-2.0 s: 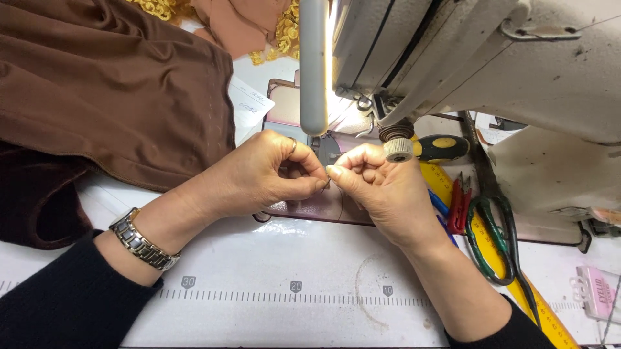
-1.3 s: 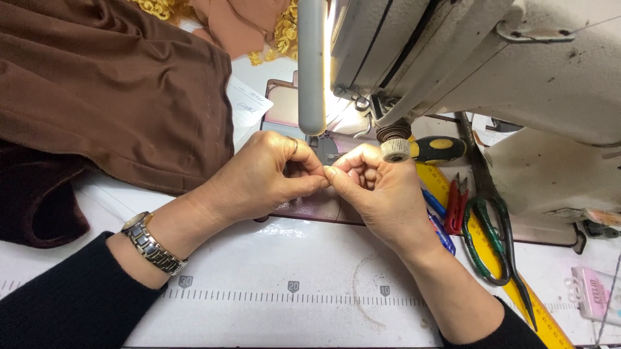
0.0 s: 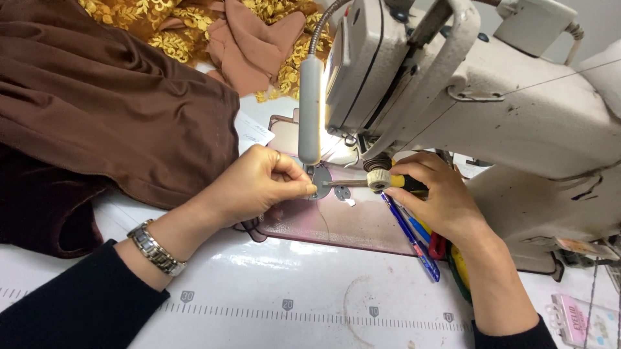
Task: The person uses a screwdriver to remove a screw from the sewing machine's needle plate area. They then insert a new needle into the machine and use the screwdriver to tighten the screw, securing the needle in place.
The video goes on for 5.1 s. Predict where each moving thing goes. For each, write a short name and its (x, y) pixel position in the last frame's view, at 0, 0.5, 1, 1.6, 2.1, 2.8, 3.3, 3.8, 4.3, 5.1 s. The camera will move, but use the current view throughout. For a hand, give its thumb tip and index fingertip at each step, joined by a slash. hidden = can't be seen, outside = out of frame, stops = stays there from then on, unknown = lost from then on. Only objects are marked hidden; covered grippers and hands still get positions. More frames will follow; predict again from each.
sewing machine needle: (316, 188) (302, 197) (309, 172) (304, 169) (304, 170) (304, 170) (305, 170) (305, 170) (322, 179) (323, 191)
left hand: (312, 194)/(311, 193) (301, 201)/(292, 208) (303, 175)/(294, 191) (299, 171)/(290, 182) (297, 168)/(282, 184) (298, 170)/(284, 187) (297, 171)/(286, 186) (300, 171)/(290, 190) (316, 184)/(308, 199) (315, 198)/(316, 210)
right hand: (391, 191)/(390, 173) (393, 191)/(395, 178) (320, 177)/(313, 194) (313, 170)/(306, 173) (314, 171)/(309, 176) (315, 172)/(308, 178) (315, 171)/(310, 177) (317, 172)/(316, 182) (333, 179)/(338, 184) (335, 183)/(338, 184)

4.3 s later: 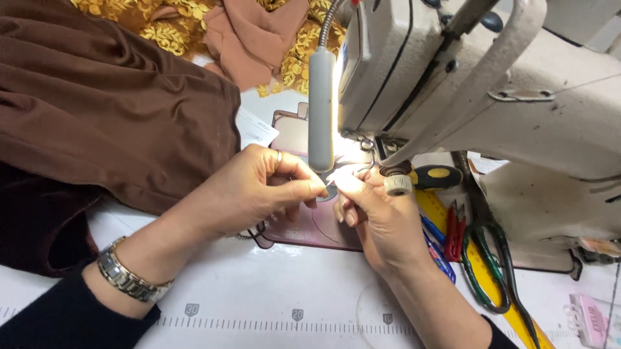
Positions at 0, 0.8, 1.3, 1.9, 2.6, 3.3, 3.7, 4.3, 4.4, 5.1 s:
sewing machine needle: (330, 182) (331, 195) (331, 196) (329, 199) (326, 195) (317, 177) (320, 177) stops
left hand: (323, 189)/(315, 205) (322, 205)/(324, 217) (323, 207)/(322, 219) (325, 202)/(321, 212) (323, 199)/(316, 208) (305, 179)/(309, 183) (314, 179)/(311, 182) stops
right hand: (341, 181)/(346, 187) (343, 187)/(346, 187) (343, 187)/(346, 187) (334, 191)/(337, 201) (342, 190)/(347, 202) (404, 193)/(395, 173) (400, 193)/(394, 173) (400, 194)/(397, 175) stops

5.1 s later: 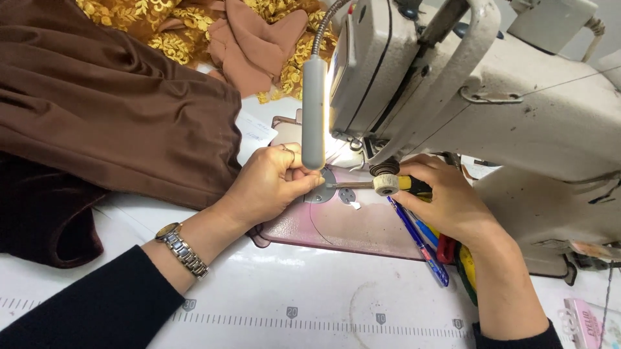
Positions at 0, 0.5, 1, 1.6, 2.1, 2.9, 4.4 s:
left hand: (317, 178)/(307, 183) (322, 185)/(319, 184) (319, 183)/(317, 184) (313, 180)/(314, 182) (311, 178)/(311, 181) (311, 173)/(309, 178) (296, 164)/(314, 174)
right hand: (397, 195)/(394, 174) (342, 177)/(361, 171) (327, 181)/(333, 178) (327, 181)/(326, 177) (402, 176)/(394, 174) (390, 177)/(384, 161) (415, 202)/(419, 190)

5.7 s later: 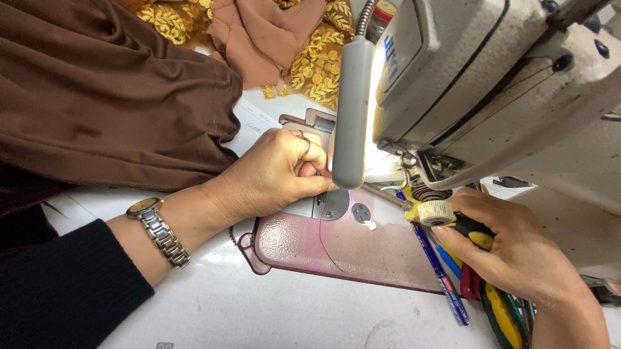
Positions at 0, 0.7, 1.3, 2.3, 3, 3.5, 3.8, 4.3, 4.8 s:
yellow and black screwdriver: (423, 213) (423, 216) (429, 222) (423, 227) (421, 231) (421, 233) (419, 233) (418, 236) (417, 239)
left hand: (337, 187)/(297, 180) (329, 185)/(294, 179) (308, 172)/(316, 187) (310, 172)/(321, 186) (312, 171)/(329, 185) stops
right hand: (438, 228)/(450, 223) (443, 235)/(445, 212) (447, 235)/(440, 219) (428, 249)/(446, 242) (430, 255)/(449, 213) (439, 235)/(437, 236) (427, 252)/(423, 246) (420, 257)/(414, 239) (422, 253)/(420, 245)

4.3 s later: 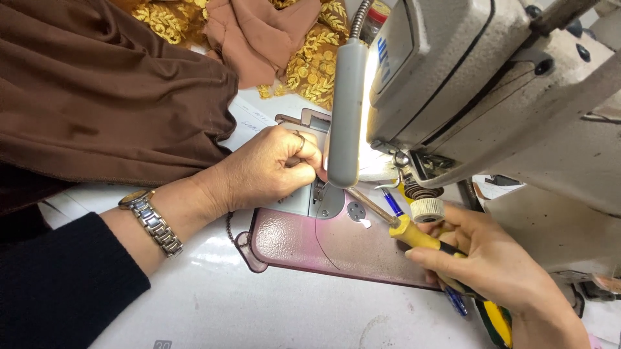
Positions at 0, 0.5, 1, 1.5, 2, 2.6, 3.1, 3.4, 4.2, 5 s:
left hand: (306, 170)/(323, 183) (306, 170)/(325, 182) (306, 170)/(323, 183) (307, 169)/(322, 181) (307, 171)/(323, 184) (304, 174)/(313, 186) (324, 186)/(323, 185) stops
right hand: (411, 253)/(406, 235) (413, 249)/(411, 241) (415, 239)/(414, 265) (407, 257)/(401, 240) (410, 245)/(408, 252) (400, 242)/(415, 275) (400, 240)/(416, 276) (401, 240)/(417, 277) (401, 240)/(415, 274) (401, 241)/(414, 273)

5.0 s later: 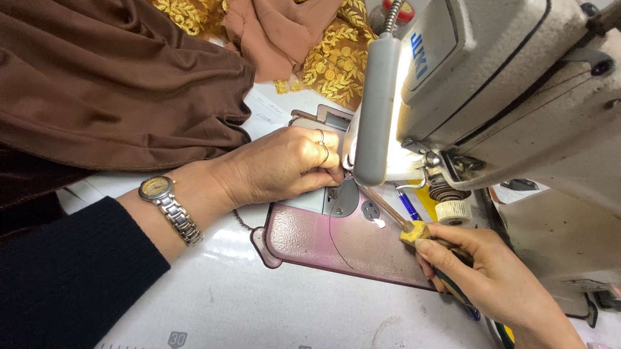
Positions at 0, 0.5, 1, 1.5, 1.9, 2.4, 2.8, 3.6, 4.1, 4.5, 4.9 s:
left hand: (340, 183)/(339, 184) (347, 183)/(321, 177) (351, 184)/(323, 175) (350, 181)/(321, 176) (349, 181)/(320, 177) (337, 179)/(325, 179) (339, 182)/(330, 182) (340, 182)/(332, 182) (339, 180)/(333, 180) (340, 181)/(332, 181) (343, 180)/(318, 177)
right hand: (418, 243)/(429, 276) (419, 243)/(426, 275) (420, 244)/(421, 268) (423, 249)/(424, 219) (421, 249)/(426, 219) (412, 241)/(428, 276) (412, 241)/(425, 275) (413, 241)/(423, 274) (413, 240)/(423, 274) (414, 242)/(411, 267) (413, 241)/(426, 275)

